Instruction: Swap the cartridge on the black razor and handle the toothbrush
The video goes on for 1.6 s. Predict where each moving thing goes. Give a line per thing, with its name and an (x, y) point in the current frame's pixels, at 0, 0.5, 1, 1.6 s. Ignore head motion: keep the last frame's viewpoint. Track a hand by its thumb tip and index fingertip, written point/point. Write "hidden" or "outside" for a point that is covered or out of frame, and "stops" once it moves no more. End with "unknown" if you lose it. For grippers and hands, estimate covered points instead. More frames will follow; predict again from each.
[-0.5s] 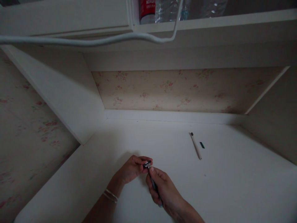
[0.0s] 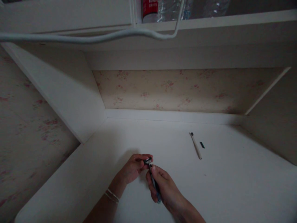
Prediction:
black razor with cartridge: (154, 179) (156, 171) (153, 168) (189, 143)
left hand: (143, 163)/(146, 158) (148, 156)/(150, 153) (148, 156)/(150, 154) (152, 157)/(153, 153)
right hand: (151, 167)/(147, 178) (154, 163)/(148, 162) (151, 164)/(150, 160) (186, 142)/(186, 143)

